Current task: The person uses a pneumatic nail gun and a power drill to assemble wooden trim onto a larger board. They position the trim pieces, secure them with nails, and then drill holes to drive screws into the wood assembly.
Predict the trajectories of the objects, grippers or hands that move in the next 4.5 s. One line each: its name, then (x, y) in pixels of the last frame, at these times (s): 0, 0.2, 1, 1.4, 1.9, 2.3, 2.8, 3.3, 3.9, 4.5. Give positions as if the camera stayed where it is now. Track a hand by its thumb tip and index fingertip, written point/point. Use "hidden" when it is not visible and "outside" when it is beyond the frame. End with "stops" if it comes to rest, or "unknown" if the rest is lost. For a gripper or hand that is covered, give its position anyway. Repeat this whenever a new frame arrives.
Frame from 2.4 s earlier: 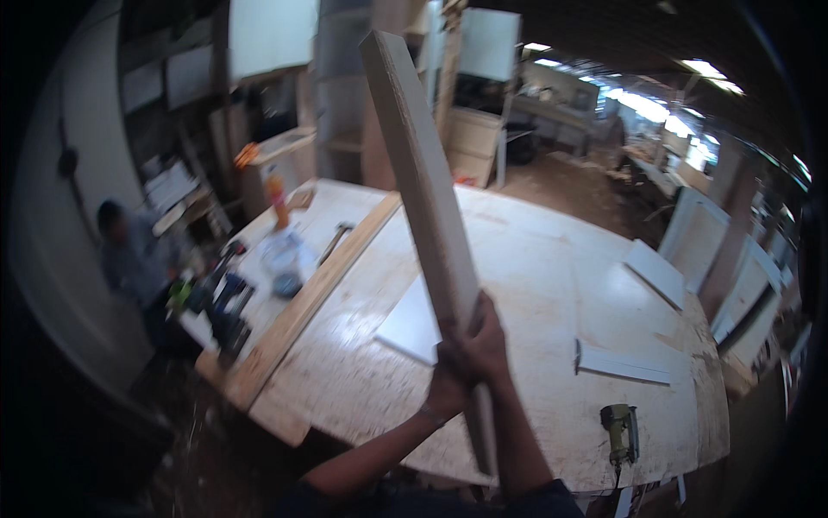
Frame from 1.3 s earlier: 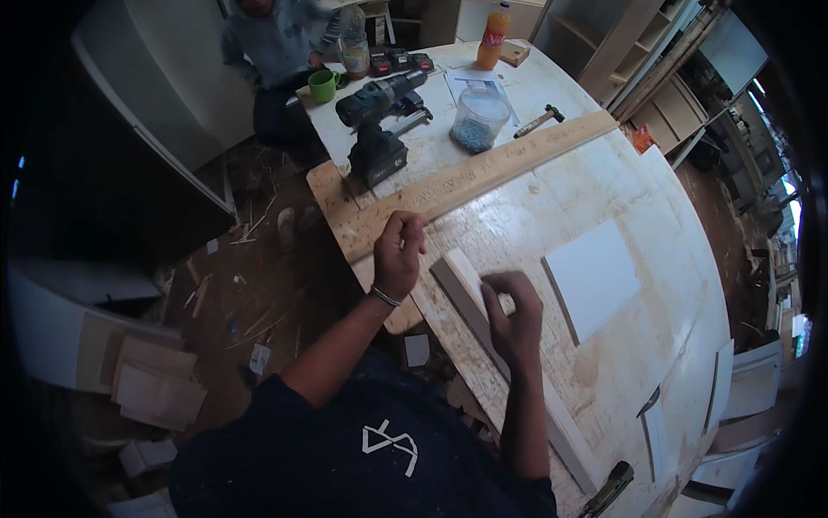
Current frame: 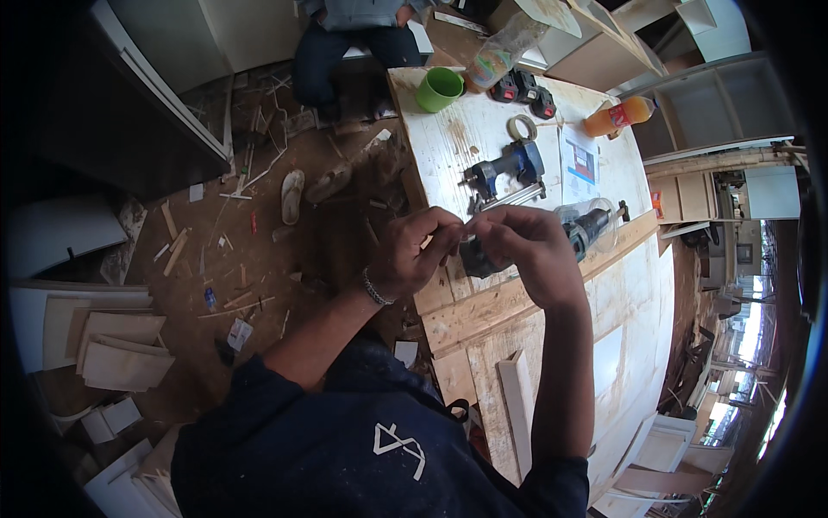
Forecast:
thick white-faced wooden strip: (524, 447) (524, 447) (524, 447) (524, 447) (524, 447) (526, 438) (530, 423) (525, 419) (531, 427) (536, 425)
left hand: (460, 229)/(458, 234) (454, 238)/(453, 242) (389, 195)/(390, 199) (465, 331)/(461, 327) (519, 266)/(518, 253) (509, 269)/(508, 254) (516, 277)/(520, 270) (509, 276)/(517, 264) (512, 283)/(519, 265) (550, 270)/(535, 274)
right hand: (483, 225)/(471, 230) (474, 236)/(466, 241) (427, 356)/(427, 342) (445, 381)/(445, 373) (506, 410)/(515, 405) (492, 397)/(520, 380) (496, 383)/(524, 364) (495, 380)/(523, 364) (495, 379)/(520, 363) (553, 301)/(544, 316)

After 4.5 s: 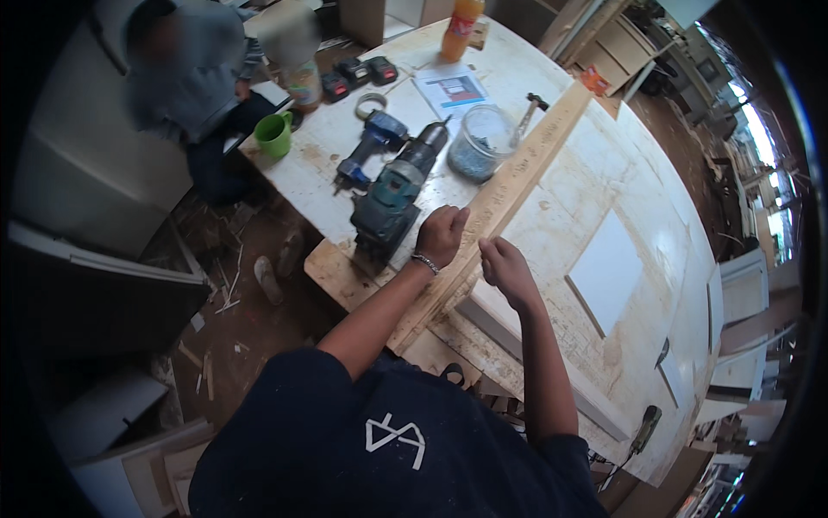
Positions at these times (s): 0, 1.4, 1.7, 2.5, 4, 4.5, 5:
teal cordless power drill: (396, 189) (396, 189) (396, 189) (396, 189) (505, 445) (528, 509) (563, 509)
blue screw: hidden hidden hidden hidden (513, 333) (593, 450) (609, 458)
left hand: (466, 212)/(458, 224) (477, 203)/(476, 209) (503, 130)/(504, 124) (512, 133)/(500, 128) (516, 332)/(521, 333) (596, 458)/(585, 457) (611, 463)/(605, 465)
right hand: (481, 240)/(484, 259) (520, 317)/(525, 320) (510, 340)/(514, 340) (514, 331)/(514, 335) (494, 453)/(495, 437) (501, 512)/(516, 503) (549, 505)/(546, 503)

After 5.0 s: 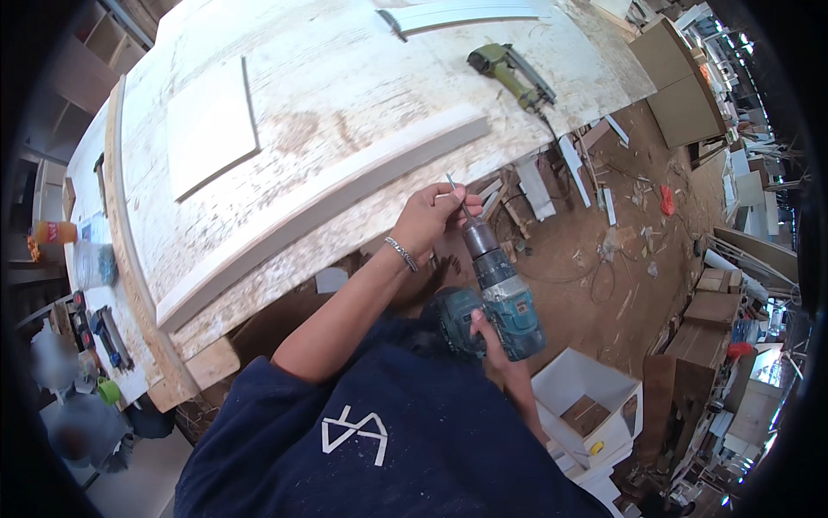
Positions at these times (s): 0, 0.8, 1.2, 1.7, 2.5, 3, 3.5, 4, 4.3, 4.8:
teal cordless power drill: (505, 298) (530, 204) (526, 198) (522, 203) (520, 196) (519, 192) (528, 224) (522, 222) (521, 220) (516, 217)
blue screw: (452, 184) (471, 134) (471, 129) (468, 131) (469, 128) (466, 127) (475, 158) (474, 159) hidden hidden
left hand: (462, 186)/(469, 192) (479, 136)/(481, 146) (455, 142)/(438, 107) (455, 141)/(438, 108) (455, 141)/(439, 108) (453, 139)/(440, 106) (457, 168)/(455, 127) (455, 170)/(459, 127) stops
right hand: (475, 316)/(473, 314) (518, 225)/(515, 220) (514, 219)/(511, 213) (511, 228)/(511, 218) (510, 222)/(511, 212) (509, 212)/(506, 204) (519, 251)/(519, 232) (519, 247)/(513, 227) (516, 242)/(510, 223) (514, 237)/(507, 222)

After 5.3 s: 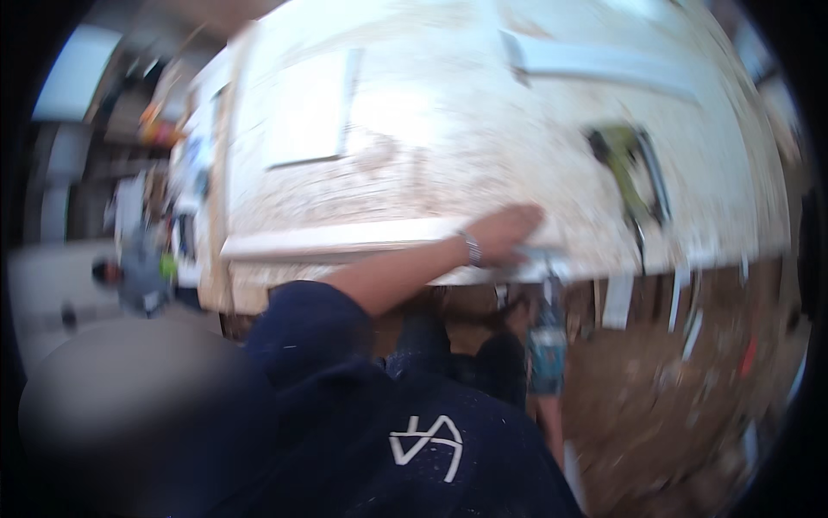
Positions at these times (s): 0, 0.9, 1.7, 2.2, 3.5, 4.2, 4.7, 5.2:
teal cordless power drill: (547, 347) hidden hidden (378, 386) (377, 374) (356, 353) stops
blue screw: hidden hidden hidden hidden (333, 281) (354, 266) stops
left hand: (522, 259)/(539, 216) (212, 270)/(207, 263) (218, 176)/(221, 173) (203, 175)/(203, 174) (332, 283)/(342, 284) (353, 267)/(362, 268) (344, 267)/(343, 252) (347, 261)/(348, 229)
right hand: (524, 351)/(532, 331) (369, 301)/(379, 287) (358, 335)/(372, 327) (357, 393)/(372, 391) (365, 389)/(373, 374) (346, 366)/(351, 358) (348, 363)/(352, 357) (345, 362)/(356, 346)

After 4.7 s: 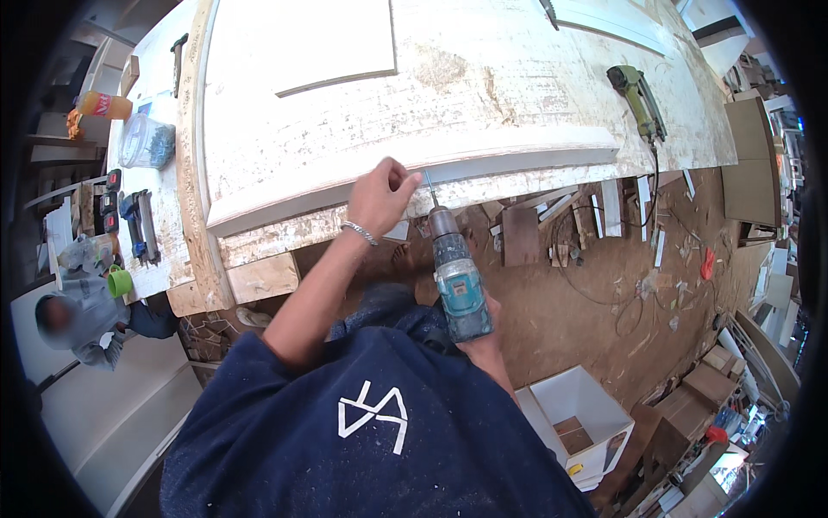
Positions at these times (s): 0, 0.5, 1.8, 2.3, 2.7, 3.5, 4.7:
teal cordless power drill: (458, 281) (454, 279) (434, 281) (423, 276) (417, 274) (442, 254) (394, 326)
left hand: (423, 182)/(410, 169) (409, 182)/(409, 144) (409, 188)/(428, 142) (404, 186)/(425, 141) (406, 188)/(425, 143) (412, 179)/(431, 136) (182, 125)/(186, 124)
right hand: (446, 301)/(453, 291) (439, 303)/(450, 277) (430, 300)/(442, 282) (425, 291)/(435, 281) (423, 287)/(432, 278) (427, 277)/(439, 249) (371, 295)/(383, 286)

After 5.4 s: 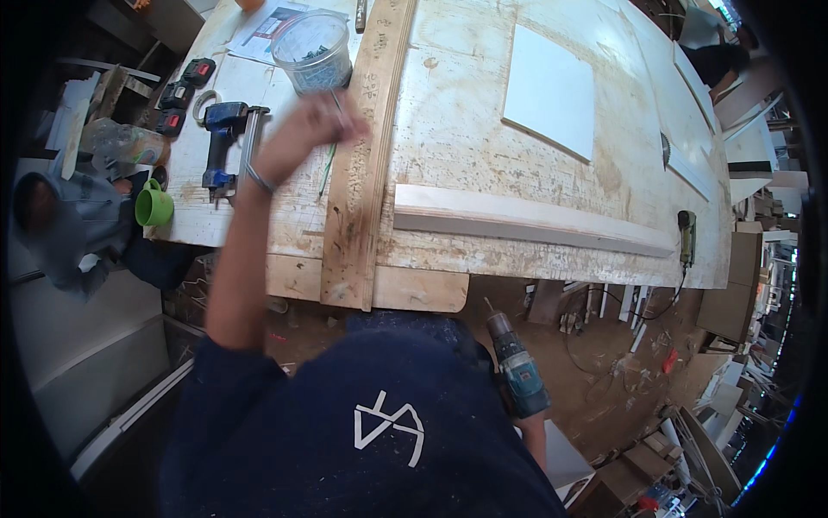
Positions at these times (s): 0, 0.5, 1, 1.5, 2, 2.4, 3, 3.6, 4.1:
thick white-faced wooden strip: (556, 223) (556, 223) (556, 223) (556, 223) (563, 218) (531, 188) (502, 194) (494, 204) (494, 204)
teal cordless power drill: (519, 370) (478, 368) (440, 392) (450, 384) (465, 396) (456, 381) (395, 356) (386, 352) (377, 352)
blue screw: hidden (417, 266) (418, 279) (453, 263) (487, 272) (440, 260) (352, 257) (345, 252) (344, 249)
left hand: (346, 114)/(350, 112) (427, 271)/(430, 275) (428, 293)/(431, 289) (442, 263)/(435, 255) (434, 225)/(426, 183) (399, 232)/(384, 189) (411, 226)/(412, 174) (411, 223)/(411, 174) (414, 226)/(407, 179)
right hand: (501, 387)/(507, 374) (468, 378)/(472, 364) (429, 396)/(437, 384) (428, 401)/(437, 391) (440, 403)/(450, 395) (432, 386)/(444, 371) (387, 371)/(396, 349) (376, 368)/(386, 344) (372, 364)/(378, 345)

